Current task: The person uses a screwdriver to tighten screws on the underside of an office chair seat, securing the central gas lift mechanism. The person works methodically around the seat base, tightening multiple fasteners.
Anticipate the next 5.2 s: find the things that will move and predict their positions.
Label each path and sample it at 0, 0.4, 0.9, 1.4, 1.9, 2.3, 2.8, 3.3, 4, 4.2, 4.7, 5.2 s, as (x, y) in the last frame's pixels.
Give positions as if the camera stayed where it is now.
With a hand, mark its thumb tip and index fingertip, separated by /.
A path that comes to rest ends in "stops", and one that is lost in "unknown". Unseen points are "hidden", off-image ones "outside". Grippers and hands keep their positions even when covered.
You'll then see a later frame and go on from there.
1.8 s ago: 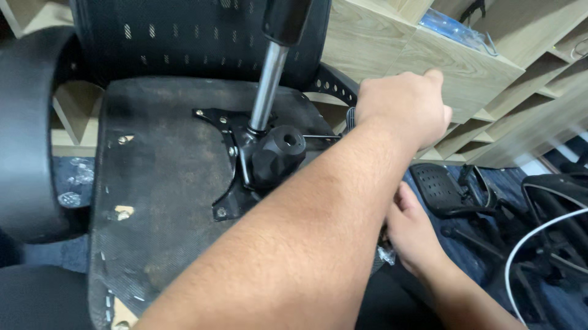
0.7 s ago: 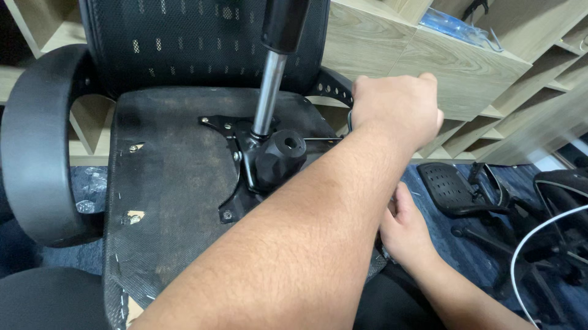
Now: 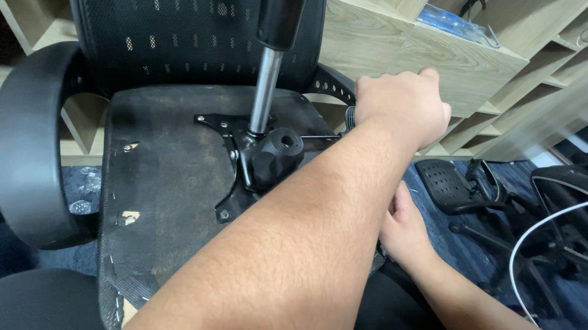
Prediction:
left hand: (436, 105)/(421, 91) (432, 98)/(415, 100) (418, 114)/(424, 97) (425, 105)/(425, 95) (422, 104)/(426, 90) (424, 105)/(428, 94) (434, 108)/(424, 94) (419, 118)/(422, 94) (417, 115)/(423, 109) (427, 110)/(432, 99) (412, 120)/(418, 109) (426, 101)/(434, 88)

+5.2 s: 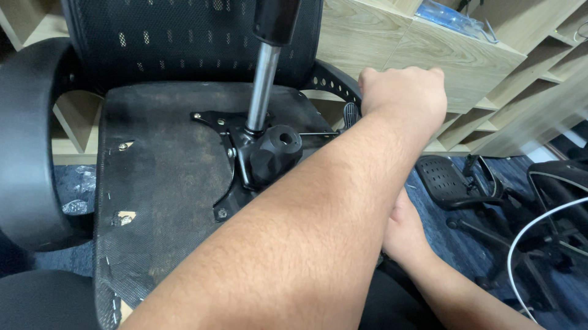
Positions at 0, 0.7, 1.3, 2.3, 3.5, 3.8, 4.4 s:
left hand: (424, 95)/(433, 82) (439, 100)/(434, 71) (419, 116)/(421, 107) (418, 116)/(421, 108) (424, 95)/(426, 76) (411, 95)/(408, 89) (373, 95)/(363, 89)
right hand: (360, 202)/(376, 164) (362, 202)/(377, 164) (361, 204)/(369, 175) (362, 202)/(371, 173) (361, 203)/(375, 166) (365, 197)/(371, 175) (355, 200)/(361, 180)

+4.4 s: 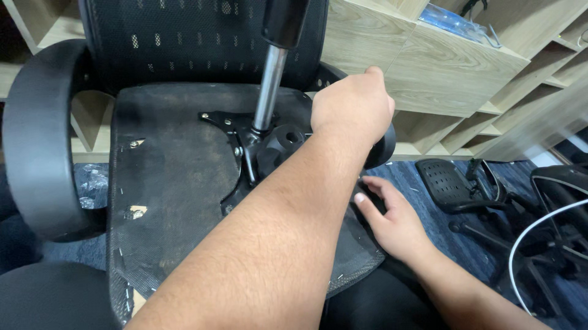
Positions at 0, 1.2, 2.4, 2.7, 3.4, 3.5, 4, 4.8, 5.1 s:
black-handled screwdriver: hidden (423, 148) (421, 150) (416, 137) (388, 116) (388, 117) (390, 121) stops
left hand: (378, 96)/(368, 91) (420, 166)/(414, 136) (350, 216)/(339, 209) (350, 219)/(338, 210) (367, 217)/(338, 211) (369, 216)/(338, 211) (369, 216)/(339, 210) (359, 219)/(337, 216) (363, 220)/(338, 216)
right hand: (359, 199)/(365, 180) (386, 175)/(424, 126) (439, 144)/(474, 119) (424, 128)/(453, 94) (403, 76)/(399, 71) (397, 77)/(399, 71) (412, 80)/(402, 74) (412, 75)/(406, 83) (402, 87)/(407, 78)

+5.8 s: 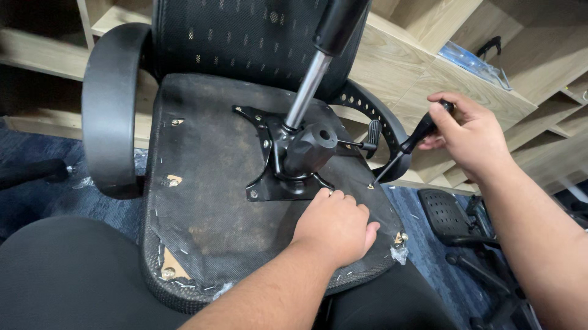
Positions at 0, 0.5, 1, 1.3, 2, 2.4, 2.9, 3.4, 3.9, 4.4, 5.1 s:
black-handled screwdriver: (412, 142) (413, 141) (411, 139) (412, 143) (422, 154) (416, 145) (414, 146) (424, 150) (424, 156) stops
right hand: (434, 109)/(427, 101) (441, 113)/(428, 99) (442, 106)/(437, 98) (436, 109)/(437, 103) (441, 118)/(440, 120) (431, 120)/(433, 110) (426, 130)/(432, 117) (439, 143)/(449, 121) (440, 152)/(448, 128) (445, 154)/(452, 132) (447, 152)/(451, 133)

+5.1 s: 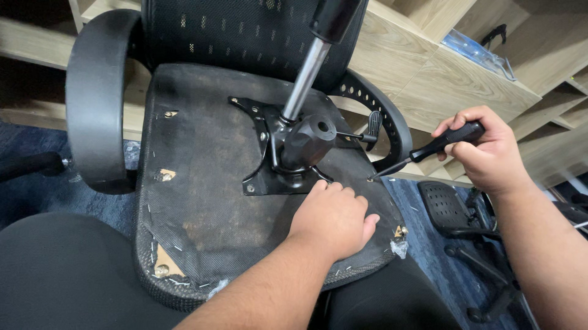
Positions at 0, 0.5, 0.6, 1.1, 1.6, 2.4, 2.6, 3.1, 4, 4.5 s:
black-handled screwdriver: (429, 149) (429, 148) (429, 148) (422, 142) (416, 136) (414, 137) (416, 137) (412, 135) (414, 137) (415, 140)
right hand: (451, 145)/(455, 126) (451, 140)/(456, 123) (452, 140)/(456, 126) (458, 121)/(446, 111) (435, 105)/(436, 109) (434, 106)/(427, 96) (449, 105)/(435, 95) (444, 106)/(432, 86) (440, 108)/(442, 96) (449, 105)/(447, 102)

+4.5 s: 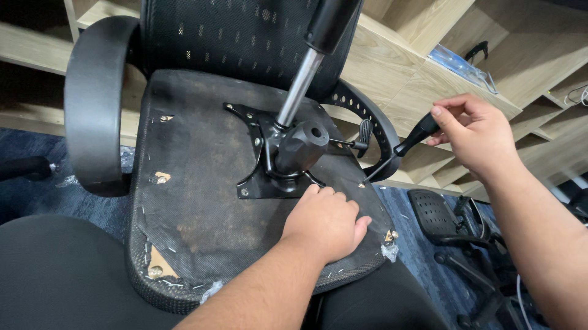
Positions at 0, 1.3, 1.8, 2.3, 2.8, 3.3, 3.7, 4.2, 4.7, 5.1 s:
black-handled screwdriver: (405, 146) (396, 151) (377, 193) (380, 199) (424, 195) (473, 219) (483, 225) (489, 223) (489, 223) (484, 223)
left hand: (367, 222)/(342, 221) (368, 233)/(347, 232) (345, 224)/(322, 242) (297, 211)/(283, 221) (357, 273)/(338, 265) (386, 270)/(394, 245) (385, 267)/(395, 233) (383, 265)/(393, 231) stops
right hand: (437, 113)/(435, 109) (441, 147)/(444, 130) (404, 184)/(405, 185) (419, 186)/(424, 182) (473, 187)/(475, 185) (511, 209)/(539, 197) (517, 212)/(561, 190) (515, 211)/(575, 190) (512, 209)/(570, 190) (505, 210)/(563, 189)

